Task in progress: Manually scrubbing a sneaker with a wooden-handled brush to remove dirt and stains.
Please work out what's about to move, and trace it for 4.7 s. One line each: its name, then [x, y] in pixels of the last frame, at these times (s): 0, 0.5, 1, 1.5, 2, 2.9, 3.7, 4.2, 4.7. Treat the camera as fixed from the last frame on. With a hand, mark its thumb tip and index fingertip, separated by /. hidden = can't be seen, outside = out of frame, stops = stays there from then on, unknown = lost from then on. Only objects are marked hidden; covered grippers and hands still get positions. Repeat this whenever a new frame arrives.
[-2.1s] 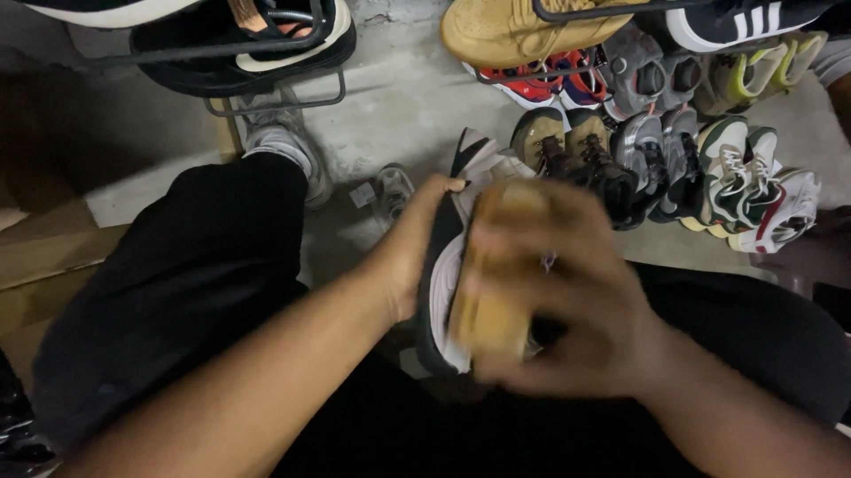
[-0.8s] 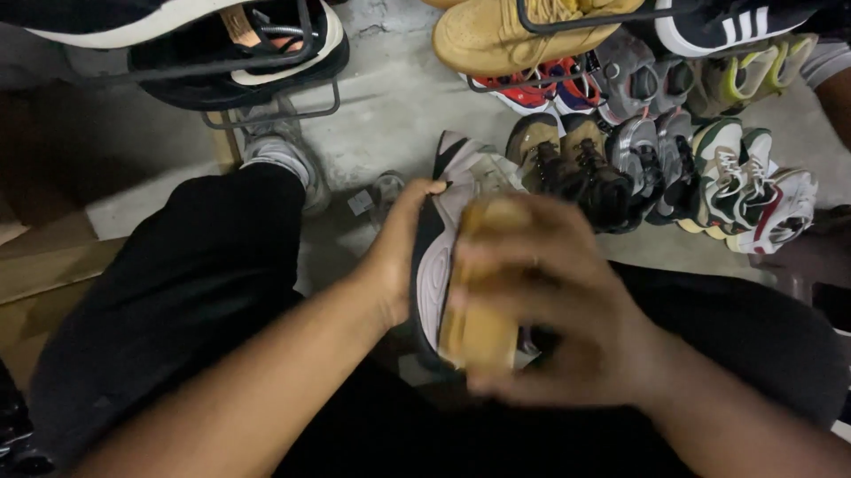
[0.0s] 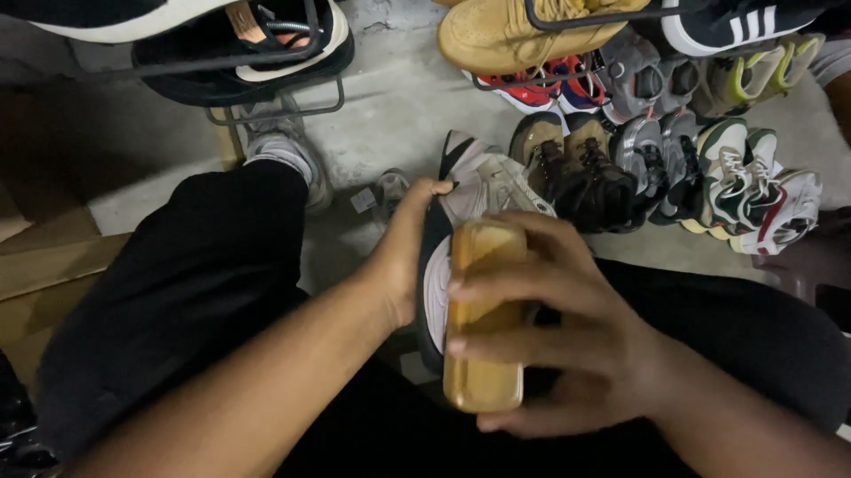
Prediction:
pink and beige sneaker: [444, 244] [447, 246] [455, 253] [458, 256] [457, 249] [455, 250] [451, 251] [456, 250] [458, 253]
wooden shoe brush: [487, 315] [491, 285] [509, 253] [516, 240] [524, 230] [520, 230] [499, 268] [510, 249] [522, 231]
left hand: [447, 180]/[488, 212] [439, 179]/[481, 221] [445, 182]/[490, 210] [447, 184]/[499, 199] [440, 182]/[490, 201] [439, 184]/[488, 196] [444, 183]/[486, 212] [442, 181]/[493, 202] [442, 182]/[495, 208]
right hand: [479, 425]/[460, 349] [475, 387]/[465, 305] [479, 339]/[483, 257] [480, 309]/[493, 224] [482, 296]/[502, 220] [484, 291]/[497, 218] [471, 353]/[473, 275] [479, 330]/[484, 247] [487, 301]/[499, 225]

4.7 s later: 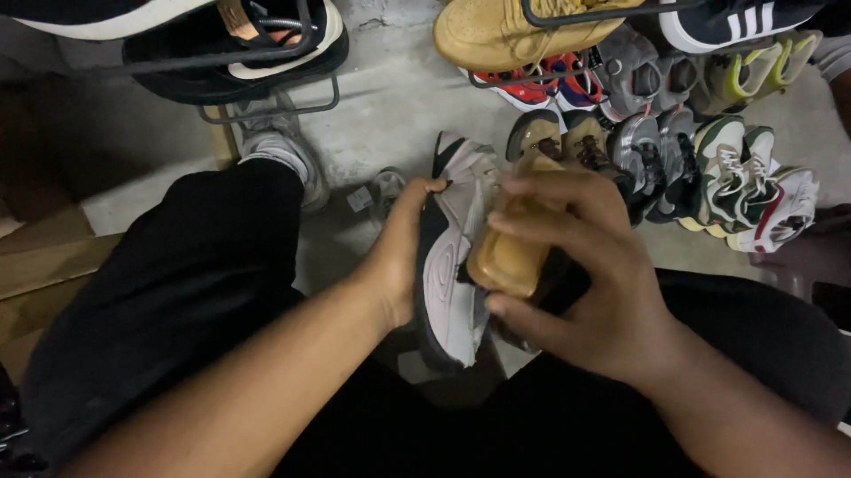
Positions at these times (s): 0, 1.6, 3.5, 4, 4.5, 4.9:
pink and beige sneaker: [455, 251] [441, 241] [478, 234] [458, 245] [459, 243] [464, 238]
wooden shoe brush: [519, 230] [482, 314] hidden [523, 224] [515, 249] [528, 241]
left hand: [438, 179]/[492, 206] [440, 177]/[482, 215] [465, 165]/[492, 196] [454, 177]/[500, 203] [456, 174]/[499, 202] [451, 168]/[496, 195]
right hand: [483, 300]/[495, 224] [470, 420]/[454, 337] unknown

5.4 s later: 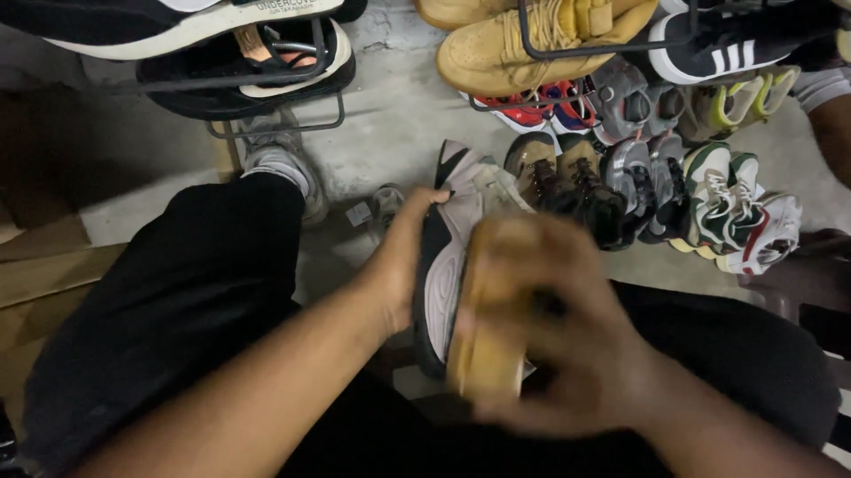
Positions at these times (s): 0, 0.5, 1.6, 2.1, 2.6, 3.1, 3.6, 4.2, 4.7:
pink and beige sneaker: [452, 252] [448, 253] [454, 261] [456, 263] [457, 261] [455, 255] [480, 240] [447, 271] [433, 314]
wooden shoe brush: [495, 311] [486, 336] [510, 262] [523, 245] [531, 240] [519, 264] [633, 200] [566, 298] [591, 420]
left hand: [443, 191]/[481, 224] [445, 192]/[482, 220] [450, 195]/[488, 222] [444, 194]/[490, 215] [439, 193]/[488, 220] [433, 190]/[486, 216] [447, 179]/[489, 198] [429, 220]/[464, 217] [341, 254]/[384, 239]
right hand: [481, 399]/[469, 319] [481, 427]/[462, 347] [482, 344]/[484, 264] [476, 332]/[493, 245] [493, 312]/[504, 241] [490, 342]/[497, 267] [712, 195]/[612, 146] [609, 266]/[536, 222] [643, 457]/[555, 362]

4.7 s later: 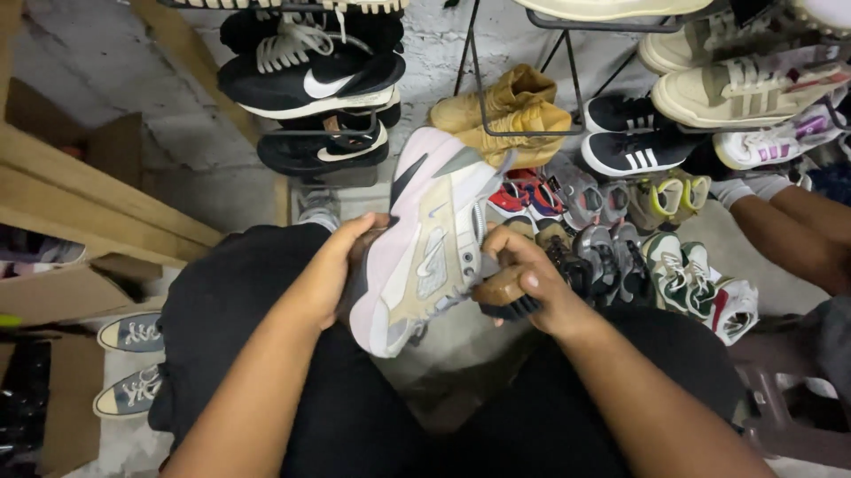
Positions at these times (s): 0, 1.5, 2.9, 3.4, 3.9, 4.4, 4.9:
pink and beige sneaker: [420, 239] [467, 218] [478, 224] [457, 223] [449, 202] [443, 242] [436, 241]
wooden shoe brush: [509, 291] [558, 276] [579, 283] [556, 264] [529, 217] [457, 251] [452, 254]
left hand: [372, 206]/[396, 218] [329, 326]/[295, 293] [269, 355]/[233, 386] [344, 220]/[336, 219] [428, 167]/[450, 196] [422, 210]/[454, 227] [427, 216]/[461, 234]
right hand: [529, 286]/[492, 272] [590, 252]/[531, 252] [629, 252]/[552, 257] [603, 227]/[518, 226] [562, 177]/[510, 194] [447, 306]/[436, 243] [438, 307]/[422, 269]

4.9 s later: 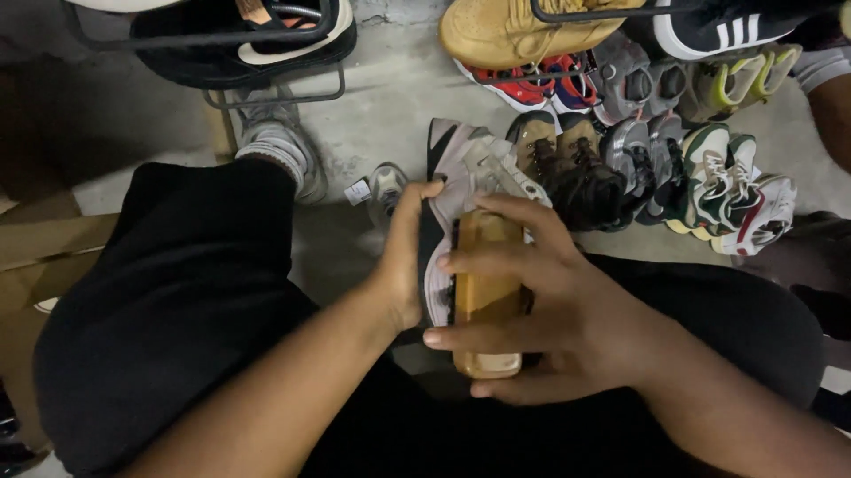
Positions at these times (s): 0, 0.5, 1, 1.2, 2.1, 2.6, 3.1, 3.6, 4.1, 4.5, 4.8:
pink and beige sneaker: [449, 223] [449, 228] [458, 236] [454, 238] [463, 241] [459, 237] [460, 236] [460, 237] [460, 235] [456, 232] [447, 221]
wooden shoe brush: [488, 292] [490, 300] [496, 270] [496, 284] [519, 225] [520, 226] [525, 219] [526, 216] [528, 214] [500, 258] [485, 298]
left hand: [433, 182]/[486, 211] [426, 170]/[491, 203] [438, 179]/[483, 211] [440, 179]/[481, 222] [448, 182]/[494, 205] [436, 178]/[500, 193] [435, 177]/[496, 192] [436, 179]/[489, 197] [435, 178]/[492, 196] [432, 175]/[487, 194] [427, 172]/[486, 201]
right hand: [471, 385]/[443, 330] [478, 397]/[467, 303] [475, 369]/[475, 285] [485, 385]/[474, 311] [479, 296]/[493, 222] [478, 303]/[496, 223] [480, 296]/[503, 219] [481, 293]/[503, 216] [483, 290]/[504, 213] [477, 349]/[475, 271] [474, 399]/[460, 323]

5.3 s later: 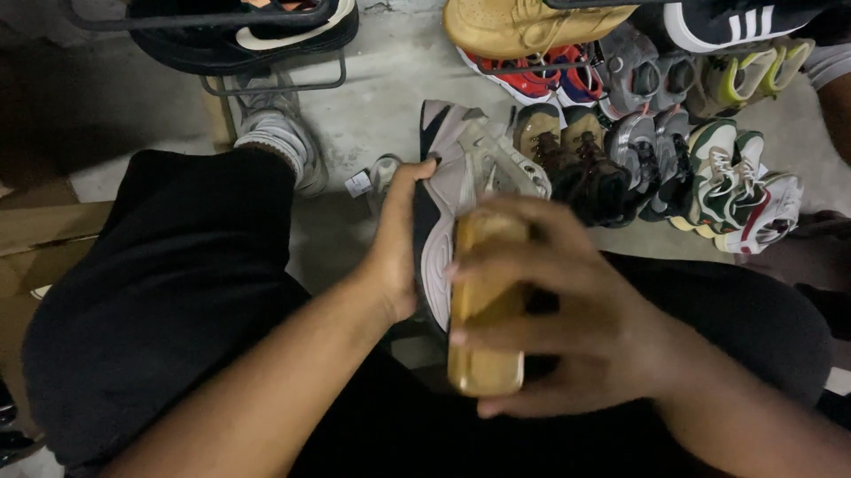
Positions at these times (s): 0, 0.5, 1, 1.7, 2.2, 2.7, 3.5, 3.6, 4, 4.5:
pink and beige sneaker: [449, 210] [456, 221] [459, 226] [459, 226] [458, 228] [459, 242] [466, 251] [466, 250] [461, 251] [458, 245]
wooden shoe brush: [488, 303] [503, 268] [517, 243] [505, 263] [498, 274] [505, 257] [521, 217] [522, 218] [516, 228] [513, 236]
left hand: [427, 163]/[471, 207] [431, 165]/[489, 191] [431, 167]/[496, 192] [433, 168]/[504, 207] [449, 177]/[495, 202] [465, 187]/[508, 228] [472, 192]/[507, 216] [474, 193]/[510, 223] [470, 189]/[514, 218] [461, 187]/[496, 219]
right hand: [479, 402]/[463, 330] [479, 361]/[476, 290] [483, 333]/[486, 261] [479, 357]/[475, 275] [474, 367]/[467, 293] [470, 350]/[471, 273] [481, 291]/[496, 212] [483, 289]/[497, 213] [483, 302]/[489, 227] [476, 319]/[486, 241]

